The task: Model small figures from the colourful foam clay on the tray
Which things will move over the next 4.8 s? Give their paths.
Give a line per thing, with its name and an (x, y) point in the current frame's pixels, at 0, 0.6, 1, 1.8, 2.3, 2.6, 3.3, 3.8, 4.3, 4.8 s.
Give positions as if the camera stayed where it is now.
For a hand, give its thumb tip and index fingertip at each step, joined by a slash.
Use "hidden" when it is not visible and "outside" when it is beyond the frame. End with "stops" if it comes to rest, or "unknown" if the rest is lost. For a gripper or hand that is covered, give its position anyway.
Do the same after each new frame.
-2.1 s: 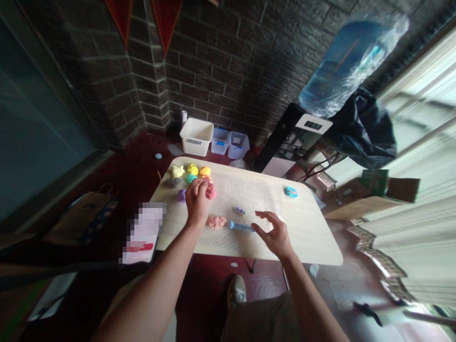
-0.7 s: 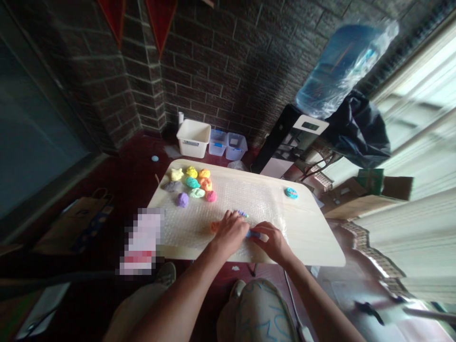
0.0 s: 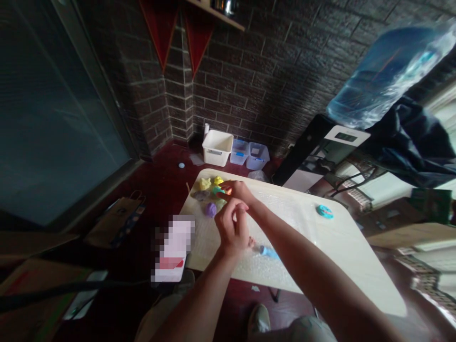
grey foam clay lump: (202, 196) (206, 186) (279, 213) (289, 228) (279, 228) (274, 228) (275, 230) (275, 231) (275, 229) (275, 221)
left hand: (241, 205)/(247, 213) (251, 208)/(257, 218) (267, 204)/(266, 204) (286, 220)/(287, 225) (273, 214)/(274, 227) (268, 210)/(271, 226) (272, 213)/(276, 228) (270, 209)/(267, 223) (273, 207)/(269, 223) (274, 204)/(270, 215)
right hand: (219, 196)/(219, 190) (209, 188)/(213, 189) (290, 209)/(283, 225) (295, 226)/(289, 229) (274, 232)/(275, 226) (278, 230)/(273, 234) (279, 223)/(276, 237) (287, 218)/(283, 236) (282, 221)/(277, 232) (286, 221)/(283, 224)

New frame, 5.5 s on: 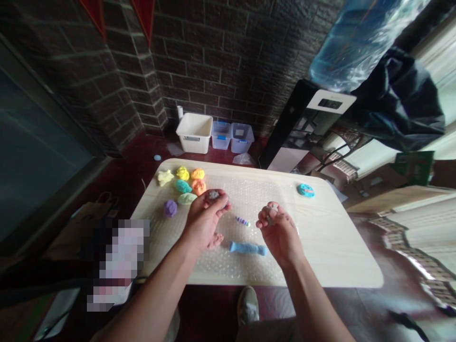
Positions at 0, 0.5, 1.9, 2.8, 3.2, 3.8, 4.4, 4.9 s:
grey foam clay lump: (213, 196) (230, 199) (241, 209) (241, 209) (238, 212) (231, 208) (233, 213) (234, 212)
smaller grey foam clay piece: (273, 211) (258, 209) (259, 212) (258, 210) (257, 219) (252, 215) (256, 220) (259, 220)
left hand: (230, 197)/(223, 196) (230, 201)/(230, 200) (246, 213)/(245, 208) (241, 214)/(245, 207) (250, 221)/(247, 210) (246, 214)/(240, 209) (248, 221)/(242, 216) (251, 219)/(242, 214)
right hand: (267, 210)/(268, 209) (254, 215)/(255, 205) (266, 212)/(259, 205) (263, 213)/(257, 206) (260, 215)/(255, 215) (250, 223)/(252, 217) (246, 225)/(248, 222) (251, 218)/(252, 221)

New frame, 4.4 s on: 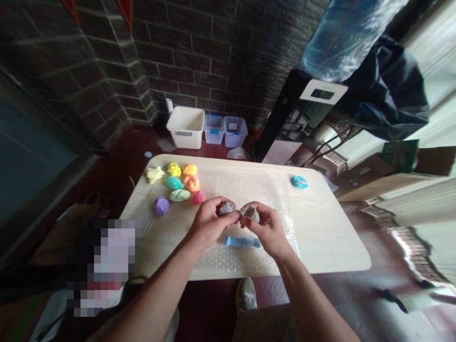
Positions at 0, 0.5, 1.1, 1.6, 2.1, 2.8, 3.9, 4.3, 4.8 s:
grey foam clay lump: (227, 208) (227, 207) (224, 206) (226, 208) (221, 204) (219, 201) (210, 203) stops
smaller grey foam clay piece: (250, 214) (252, 214) (243, 215) (250, 216) (264, 218) (255, 204) (247, 213) (240, 207) (240, 209)
left hand: (242, 215)/(236, 210) (244, 213)/(236, 208) (241, 211)/(232, 208) (244, 212)/(236, 209) (226, 201)/(222, 198) (217, 195)/(220, 191) (243, 204)/(246, 213) (241, 205)/(240, 203) (237, 207)/(240, 208)
right hand: (240, 219)/(242, 217) (245, 212)/(246, 215) (246, 210)/(246, 212) (238, 219)/(242, 213) (258, 205)/(259, 203) (252, 210)/(251, 196) (243, 215)/(239, 205) (242, 213)/(240, 206) (240, 214)/(242, 214)

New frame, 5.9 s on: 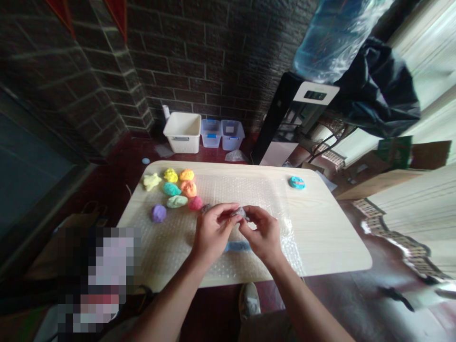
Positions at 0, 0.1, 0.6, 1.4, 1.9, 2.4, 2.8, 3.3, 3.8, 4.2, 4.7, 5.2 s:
left hand: (241, 214)/(240, 206) (240, 214)/(241, 208) (238, 210)/(235, 203) (239, 210)/(237, 212) (236, 209)/(236, 209) (240, 213)/(237, 215) (240, 213)/(237, 216) (248, 226)/(239, 215) (235, 206)/(234, 205) (237, 212)/(234, 206) (239, 211)/(237, 213) (239, 209)/(236, 209)
right hand: (238, 219)/(239, 213) (239, 220)/(239, 215) (245, 212)/(241, 217) (241, 213)/(238, 217) (240, 216)/(240, 218) (240, 216)/(238, 219) (242, 218)/(239, 220) (244, 214)/(244, 222) (235, 216)/(243, 208) (232, 221)/(235, 214) (235, 222)/(236, 217) (243, 212)/(246, 208)

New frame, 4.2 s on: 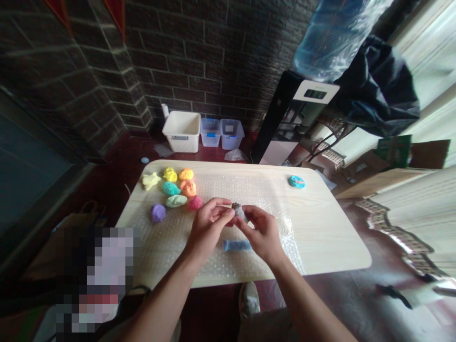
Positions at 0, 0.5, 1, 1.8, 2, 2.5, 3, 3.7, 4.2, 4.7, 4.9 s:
smaller grey foam clay piece: (238, 211) (235, 214) (236, 210) (243, 215) (243, 214) (239, 211) (238, 215) (233, 209) (236, 209) (246, 217) (242, 214)
left hand: (237, 211)/(234, 205) (239, 211)/(237, 212) (239, 209)/(236, 208) (241, 217)/(238, 203) (241, 215)/(240, 208) (238, 208)/(236, 207) (238, 208)/(236, 208) (238, 209)/(228, 213) (244, 212)/(240, 204) (247, 217)/(250, 230) (243, 211)/(244, 221)
right hand: (232, 220)/(235, 213) (235, 221)/(236, 216) (243, 211)/(246, 207) (237, 220)/(236, 212) (237, 222)/(240, 214) (240, 218)/(240, 218) (237, 224)/(237, 214) (232, 223)/(234, 201) (240, 219)/(237, 208) (246, 221)/(252, 214) (241, 218)/(243, 216)

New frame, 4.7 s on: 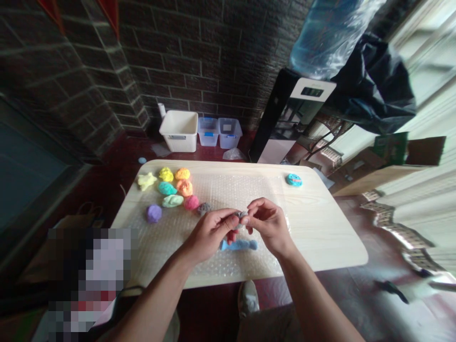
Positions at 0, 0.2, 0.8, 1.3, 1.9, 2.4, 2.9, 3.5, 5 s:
smaller grey foam clay piece: (241, 217) (237, 213) (236, 217) (237, 217) (236, 214) (239, 212) (235, 213) (238, 213) (236, 209)
left hand: (242, 216)/(246, 229) (238, 210)/(240, 220) (235, 212)/(241, 212) (237, 210)/(241, 211) (238, 216)/(240, 207) (236, 210)/(233, 208) (245, 219)/(240, 214) (237, 211)/(236, 208) (241, 219)/(237, 203)
right hand: (241, 220)/(247, 213) (237, 217)/(238, 215) (231, 223)/(227, 213) (230, 225)/(230, 209) (237, 213)/(236, 207) (231, 225)/(237, 201) (239, 210)/(238, 219) (240, 206)/(238, 220) (237, 218)/(237, 200)

